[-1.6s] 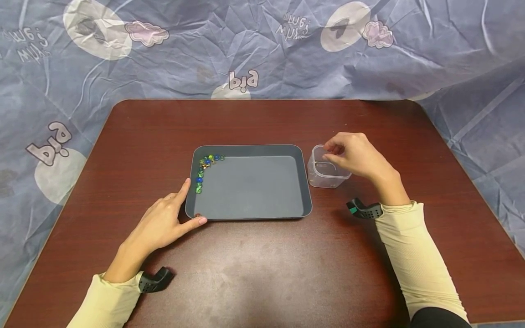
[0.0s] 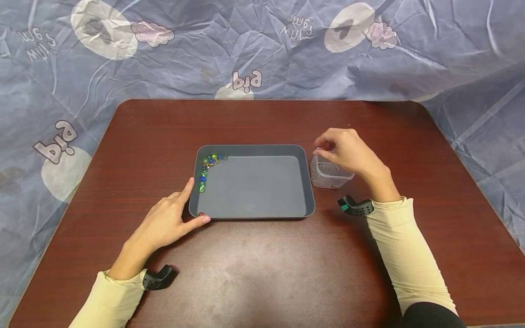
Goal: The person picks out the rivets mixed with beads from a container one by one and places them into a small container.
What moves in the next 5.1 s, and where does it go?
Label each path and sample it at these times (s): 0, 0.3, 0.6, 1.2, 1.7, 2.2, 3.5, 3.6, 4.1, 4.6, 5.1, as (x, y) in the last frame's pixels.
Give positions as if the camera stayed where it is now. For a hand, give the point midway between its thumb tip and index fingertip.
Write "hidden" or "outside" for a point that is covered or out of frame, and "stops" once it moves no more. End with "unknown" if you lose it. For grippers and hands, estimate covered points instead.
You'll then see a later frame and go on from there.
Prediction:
right hand: (322, 150) (314, 151) (306, 152) (293, 149) (284, 147) (273, 146) (246, 145) (244, 145) (235, 147) (230, 149) (223, 152)

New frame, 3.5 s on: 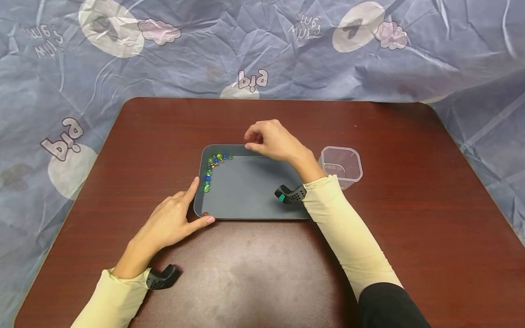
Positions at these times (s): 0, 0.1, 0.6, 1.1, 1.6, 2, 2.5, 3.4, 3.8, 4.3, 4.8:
right hand: (252, 145) (250, 145) (241, 147) (236, 149) (229, 152) (227, 157) (224, 161) (224, 164) (226, 165) (226, 165) (228, 159)

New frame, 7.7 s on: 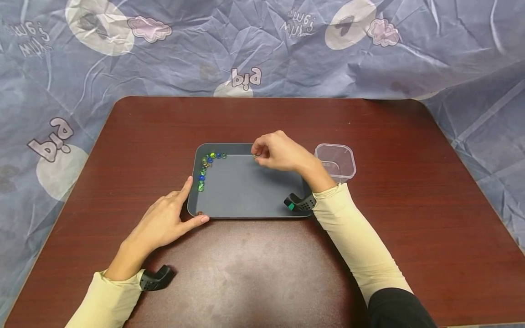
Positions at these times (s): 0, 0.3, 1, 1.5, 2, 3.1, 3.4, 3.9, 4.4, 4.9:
small metal rivet: (254, 156) (259, 156) (275, 153) (285, 151) (296, 150) (321, 150) (327, 152) (332, 155) (321, 165) hidden
right hand: (262, 157) (265, 156) (281, 154) (293, 152) (304, 152) (329, 152) (335, 153) (339, 156) stops

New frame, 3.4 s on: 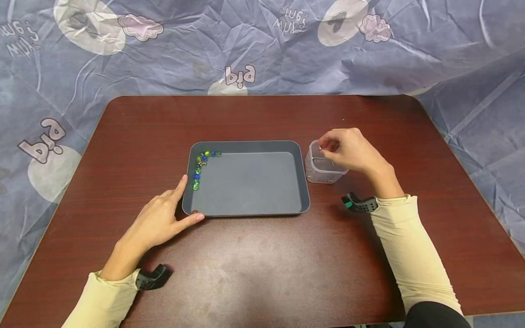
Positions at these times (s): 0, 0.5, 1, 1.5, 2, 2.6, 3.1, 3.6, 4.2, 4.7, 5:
small metal rivet: (321, 149) (326, 152) (315, 162) hidden hidden hidden hidden hidden hidden hidden hidden
right hand: (329, 149) (333, 153) (333, 154) (332, 153) (330, 149) (323, 144) (314, 143) (302, 145) (290, 144) (281, 145) (277, 144)

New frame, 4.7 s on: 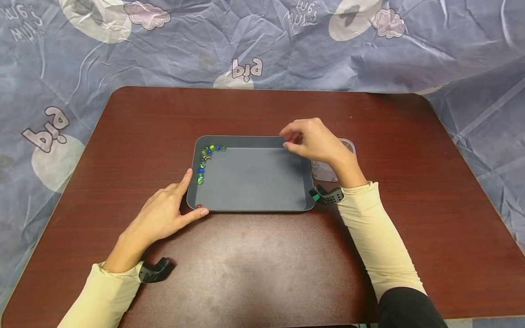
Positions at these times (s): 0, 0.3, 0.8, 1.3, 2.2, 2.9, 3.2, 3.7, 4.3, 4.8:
right hand: (290, 141) (285, 141) (276, 140) (268, 139) (253, 139) (247, 138) (243, 138) (237, 139) (227, 145) (216, 156)

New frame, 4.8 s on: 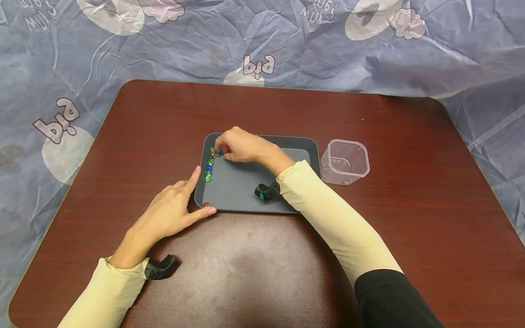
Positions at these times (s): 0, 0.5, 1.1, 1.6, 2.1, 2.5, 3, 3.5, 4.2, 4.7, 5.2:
small metal rivet: hidden hidden (214, 157) (214, 157) (215, 157) (219, 154) (227, 151) (237, 150) (249, 150) (253, 147) (258, 147)
right hand: (226, 154) (222, 157) (221, 158) (224, 157) (224, 157) (226, 155) (233, 151) (243, 150) (255, 149) (259, 147) (265, 147)

